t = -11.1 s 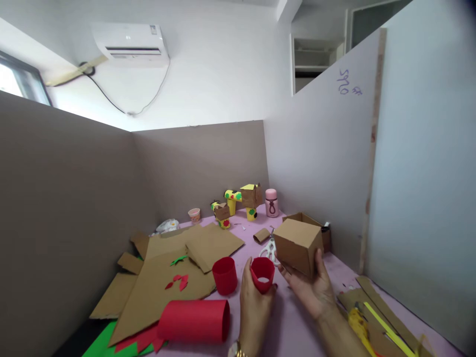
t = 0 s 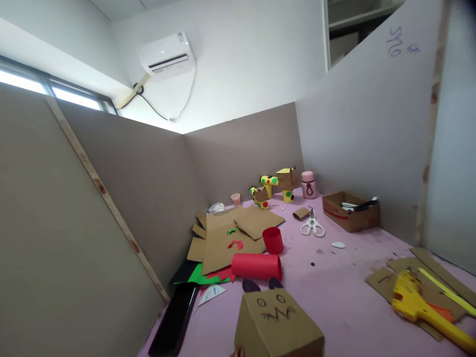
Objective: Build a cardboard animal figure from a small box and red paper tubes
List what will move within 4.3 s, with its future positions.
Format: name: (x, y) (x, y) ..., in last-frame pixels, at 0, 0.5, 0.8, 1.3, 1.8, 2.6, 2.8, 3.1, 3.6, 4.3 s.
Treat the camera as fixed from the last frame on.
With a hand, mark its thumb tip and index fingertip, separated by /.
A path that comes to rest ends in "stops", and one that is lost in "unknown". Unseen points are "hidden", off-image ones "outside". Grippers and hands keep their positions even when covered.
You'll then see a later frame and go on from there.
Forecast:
small cardboard box with drawn animal face: hidden hidden hidden (267, 312) (268, 310) (272, 323) (272, 322) (271, 322) (268, 320) (265, 314)
medium red paper tube: hidden hidden hidden (313, 351) (317, 330) (318, 331) (318, 330) (317, 333) (316, 339) (314, 352)

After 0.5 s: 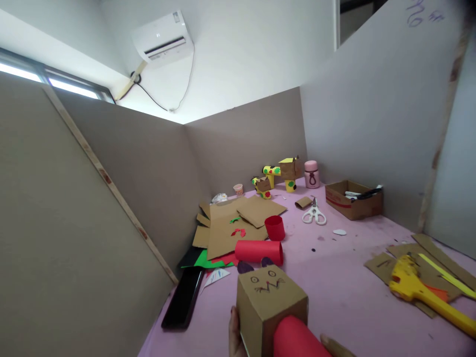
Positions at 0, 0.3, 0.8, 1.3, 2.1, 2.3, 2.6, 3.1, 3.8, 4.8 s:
small cardboard box with drawn animal face: hidden hidden (267, 292) (268, 290) (272, 300) (272, 300) (271, 300) (269, 298) (266, 293) (271, 295)
medium red paper tube: hidden hidden (310, 325) (314, 307) (315, 307) (315, 307) (314, 309) (312, 314) (310, 325) (318, 313)

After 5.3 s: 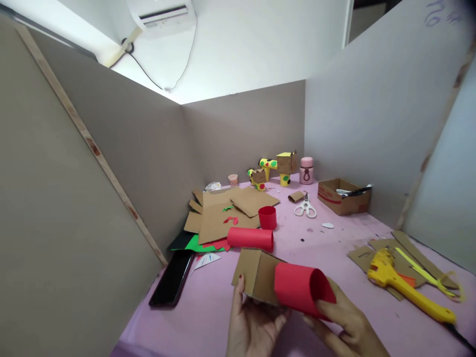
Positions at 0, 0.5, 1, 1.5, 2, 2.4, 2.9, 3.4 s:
small cardboard box with drawn animal face: (258, 278) (262, 282) (265, 284) (262, 284) (267, 285) (265, 288) (264, 290) (261, 291)
medium red paper tube: (303, 290) (294, 299) (290, 299) (285, 300) (284, 301) (280, 296) (279, 297) (286, 292)
left hand: (247, 274)/(264, 271) (249, 276)/(270, 268) (252, 280)/(270, 273) (252, 287)/(267, 277) (253, 288)/(275, 283) (253, 287)/(273, 285) (255, 289)/(275, 283) (253, 291)/(268, 283)
right hand: (305, 316)/(294, 303) (307, 325)/(288, 318) (302, 327)/(285, 324) (300, 328)/(284, 321) (305, 326)/(286, 315) (298, 314)/(281, 298) (299, 316)/(285, 329) (293, 312)/(287, 317)

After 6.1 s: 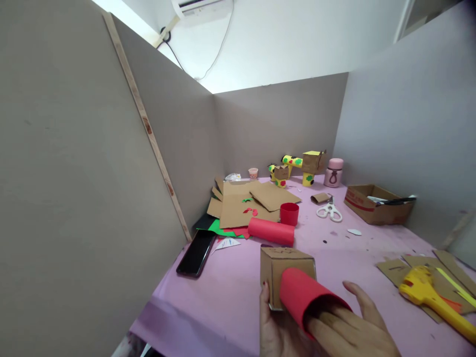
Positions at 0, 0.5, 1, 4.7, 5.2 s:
small cardboard box with drawn animal face: (286, 279) (290, 279) (296, 280) hidden hidden
medium red paper tube: hidden (313, 294) (323, 273) (343, 264) (336, 271)
left hand: (268, 280)/(294, 271) (280, 282)/(291, 280) (283, 276)/(305, 278) unknown

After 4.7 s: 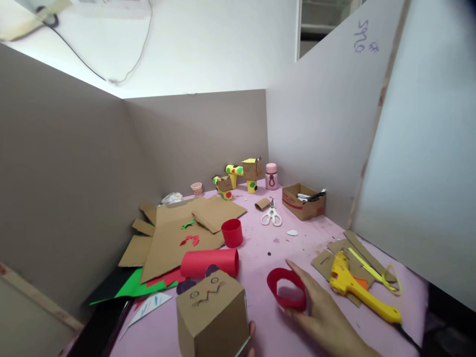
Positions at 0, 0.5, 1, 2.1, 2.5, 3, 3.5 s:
small cardboard box with drawn animal face: hidden hidden (212, 333) (206, 344) (205, 340) (205, 336) (200, 355)
medium red paper tube: (287, 291) (282, 302) (260, 340) outside outside outside (252, 347)
right hand: (296, 305)/(285, 261) (293, 300)/(296, 277) outside outside outside outside outside

